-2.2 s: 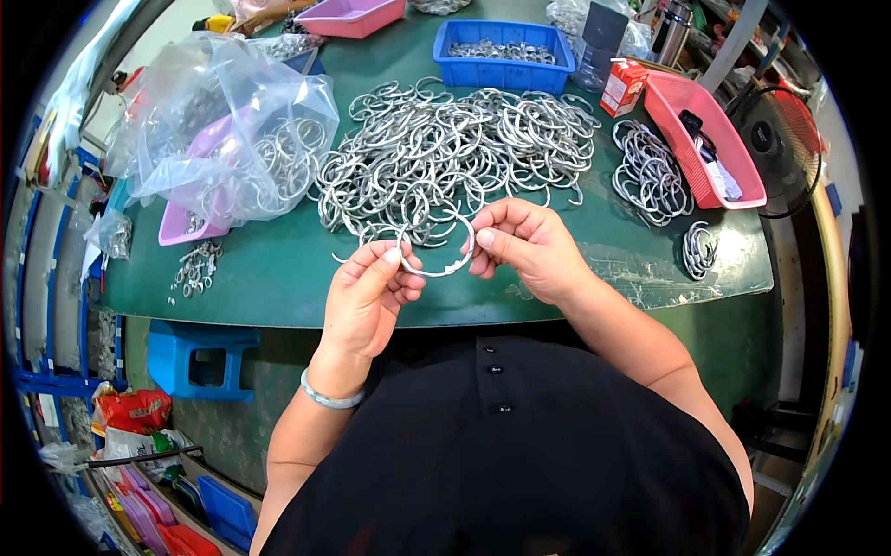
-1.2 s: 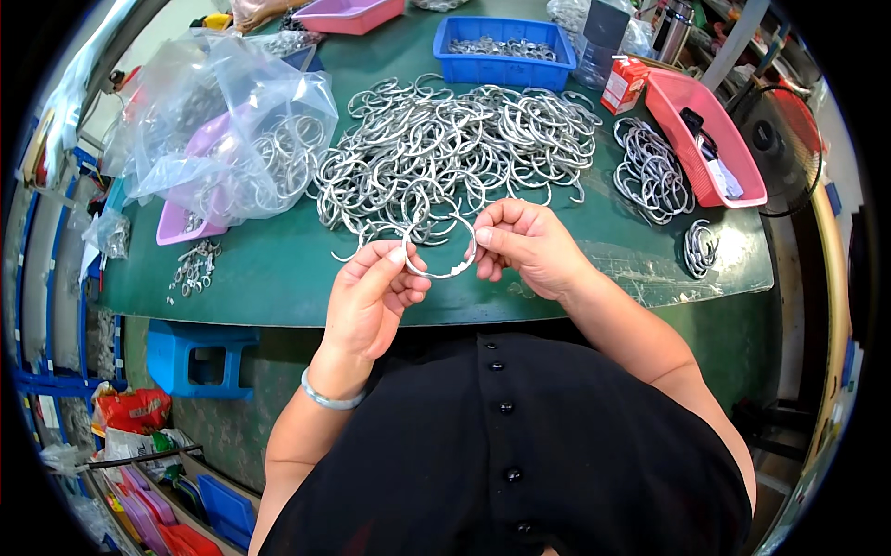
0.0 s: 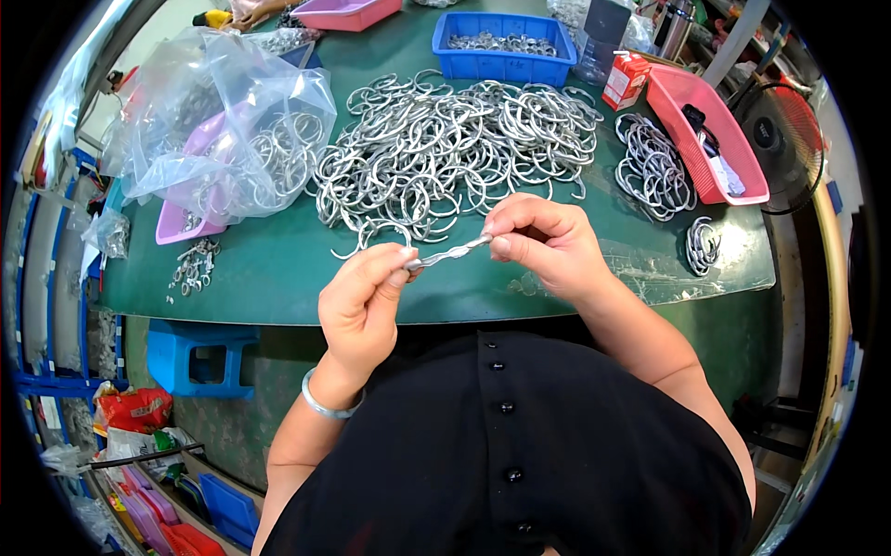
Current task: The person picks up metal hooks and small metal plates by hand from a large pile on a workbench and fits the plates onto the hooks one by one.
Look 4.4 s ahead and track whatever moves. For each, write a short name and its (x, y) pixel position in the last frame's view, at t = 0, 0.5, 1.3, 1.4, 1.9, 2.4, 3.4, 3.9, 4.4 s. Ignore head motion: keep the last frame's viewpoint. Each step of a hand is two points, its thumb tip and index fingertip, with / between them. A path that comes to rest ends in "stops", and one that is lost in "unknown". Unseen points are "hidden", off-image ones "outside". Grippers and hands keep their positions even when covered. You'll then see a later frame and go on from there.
silver open metal ring: (448, 253) (429, 264) (143, 102) (149, 97) hidden hidden hidden hidden hidden
silver open metal ring: hidden hidden hidden hidden (430, 212) (437, 191) (463, 261) (455, 231) (446, 219)
left hand: (400, 269)/(408, 251) (405, 258)/(419, 240) (122, 145)/(130, 137) (129, 129)/(137, 122) (259, 229)/(255, 211) (380, 279)/(372, 259) (454, 268)/(453, 257) (427, 241)/(431, 238) (425, 232)/(432, 230)
right hand: (497, 245)/(490, 233) (462, 282)/(461, 269) (457, 195)/(455, 178) (442, 190)/(441, 171) (456, 200)/(448, 188) (454, 183)/(453, 175) (478, 250)/(457, 240) (473, 227)/(470, 195) (473, 218)/(465, 206)

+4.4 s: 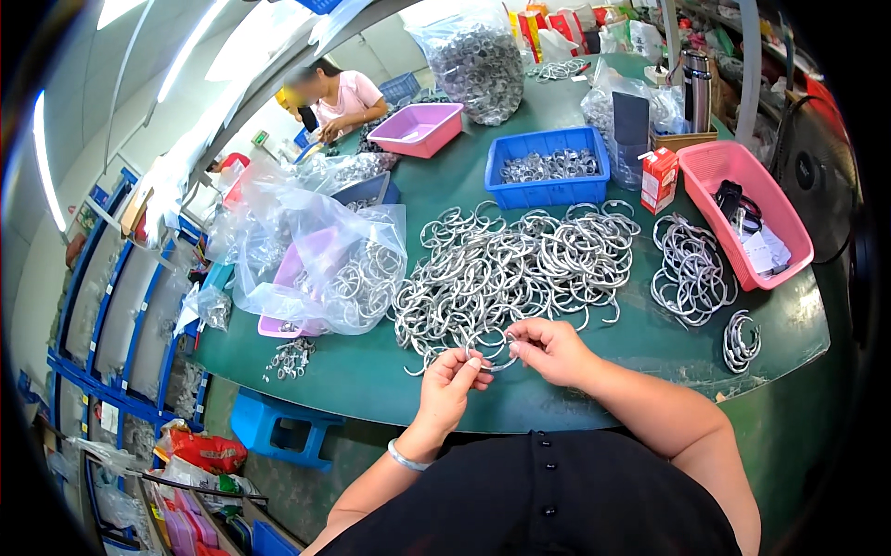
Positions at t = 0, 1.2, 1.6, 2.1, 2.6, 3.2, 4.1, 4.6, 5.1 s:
silver open metal ring: (491, 349) (492, 363) (493, 372) (492, 376) (491, 368) stops
left hand: (474, 359)/(481, 357) (467, 362)/(478, 366) (467, 367)/(478, 370) (468, 372)/(478, 383) (460, 367)/(475, 369) (456, 379)/(470, 370) (451, 374)/(464, 366) stops
right hand: (513, 348)/(509, 337) (509, 354)/(508, 345) (508, 362)/(508, 358) unknown

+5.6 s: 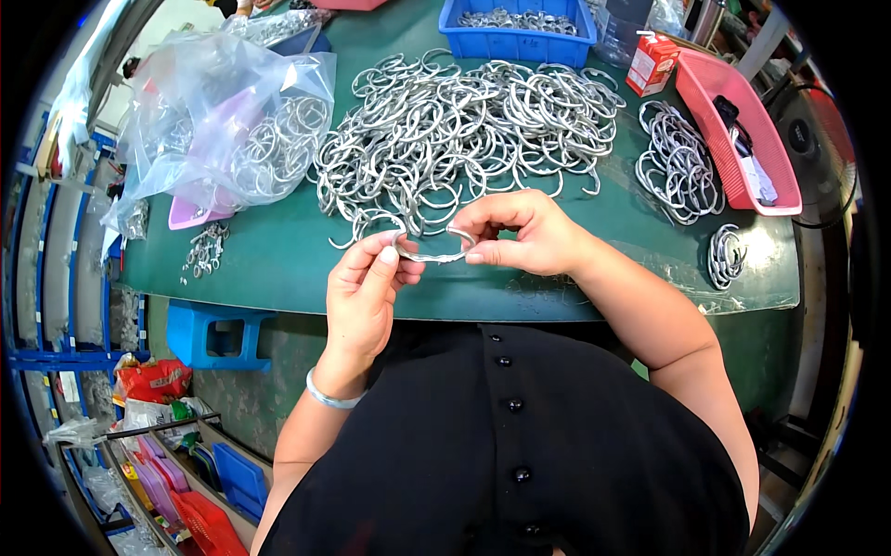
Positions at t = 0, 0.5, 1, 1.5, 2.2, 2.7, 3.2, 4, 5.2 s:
silver open metal ring: (433, 246) (443, 245) (445, 246) (417, 248) (398, 258) (172, 173) hidden hidden hidden
silver open metal ring: hidden hidden hidden hidden hidden hidden hidden (454, 136) (433, 223)
left hand: (387, 251)/(399, 233) (405, 271)/(411, 252) (406, 274)/(410, 256) (375, 255)/(383, 236) (379, 259)/(390, 252) (149, 205)/(157, 203) (139, 182)/(143, 157) (361, 263)/(372, 257) (390, 244)/(411, 234)
right hand: (476, 260)/(457, 232) (480, 240)/(482, 230) (475, 237)/(472, 228) (459, 266)/(461, 254) (418, 280)/(427, 270) (471, 166)/(470, 158) (447, 136)/(447, 132) (482, 135)/(484, 124) (462, 250)/(444, 246)

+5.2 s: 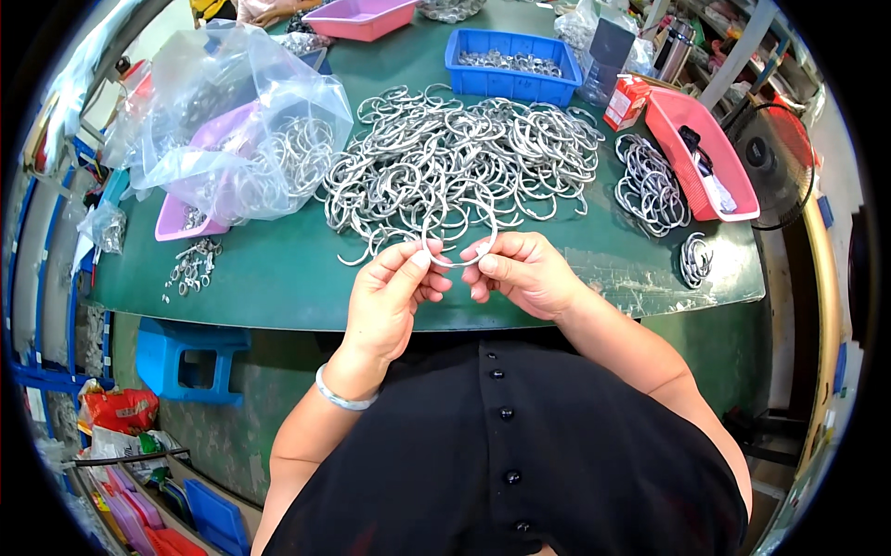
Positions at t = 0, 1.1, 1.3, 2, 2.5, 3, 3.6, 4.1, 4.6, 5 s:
silver open metal ring: (459, 235) (443, 251) (455, 261) (453, 264) (436, 276) (445, 275) (386, 264) (148, 111) hidden hidden
left hand: (419, 253)/(437, 245) (400, 260)/(416, 255) (417, 275)/(424, 262) (411, 279)/(419, 260) (412, 272)/(429, 259) (428, 280)/(446, 272) (353, 274)/(362, 277) (141, 138)/(160, 125) (225, 217)/(227, 188) (375, 281)/(376, 268)
right hand: (485, 259)/(468, 256) (486, 254)/(470, 253) (488, 254)/(472, 244) (490, 262)/(479, 248) (467, 299)/(467, 285) (463, 293)/(467, 283) (479, 249)/(481, 245) (441, 249)/(450, 245) (457, 210)/(458, 215) (453, 192)/(452, 187)

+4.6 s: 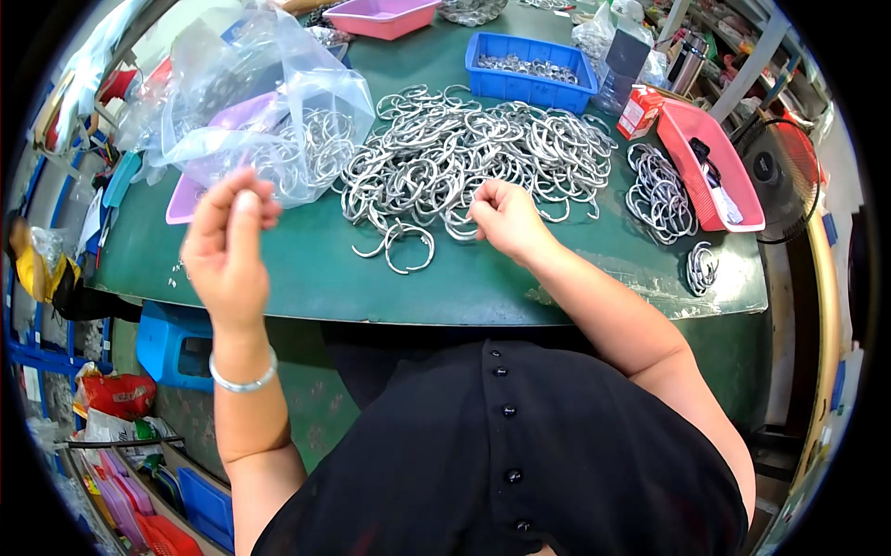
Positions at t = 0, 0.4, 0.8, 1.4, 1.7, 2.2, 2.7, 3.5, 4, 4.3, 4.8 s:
silver open metal ring: (465, 215) (463, 210) (463, 213) (461, 213) (468, 227) (467, 263) (464, 265) (457, 264) (453, 267) stops
left hand: (246, 199)/(248, 170) (388, 274)/(390, 261) (413, 290)/(416, 278) (414, 290)/(416, 280) (413, 290)/(416, 279) (428, 278)/(446, 269) (426, 269)/(443, 268) (416, 263)/(433, 265) (411, 262)/(430, 263) stops
right hand: (471, 208)/(472, 213) (468, 190)/(467, 186) (470, 195)/(469, 196) (467, 197)/(462, 195) (478, 218)/(471, 217) (489, 236)/(475, 234) (490, 238)/(478, 241) (490, 240)/(474, 241) (493, 249)/(474, 247) (493, 256)/(474, 249) (492, 262)/(474, 252)

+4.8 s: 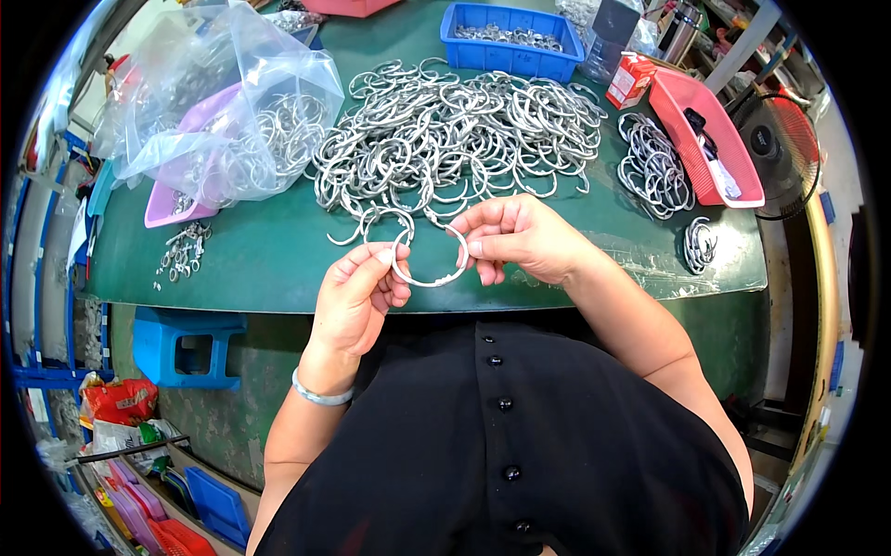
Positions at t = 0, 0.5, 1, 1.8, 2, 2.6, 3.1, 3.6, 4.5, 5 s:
silver open metal ring: (429, 254) (429, 257) (433, 255) (448, 266) (444, 257) (433, 258) (424, 263) (424, 261) (465, 243) (415, 259)
right hand: (474, 245)/(455, 234) (470, 258)/(452, 237) (470, 258)/(458, 235) (484, 245)/(482, 233) (485, 248)/(484, 233) (480, 266)/(476, 247) (464, 273)/(465, 255) (467, 271)/(462, 253) (484, 240)/(469, 205) (478, 254)/(462, 226)

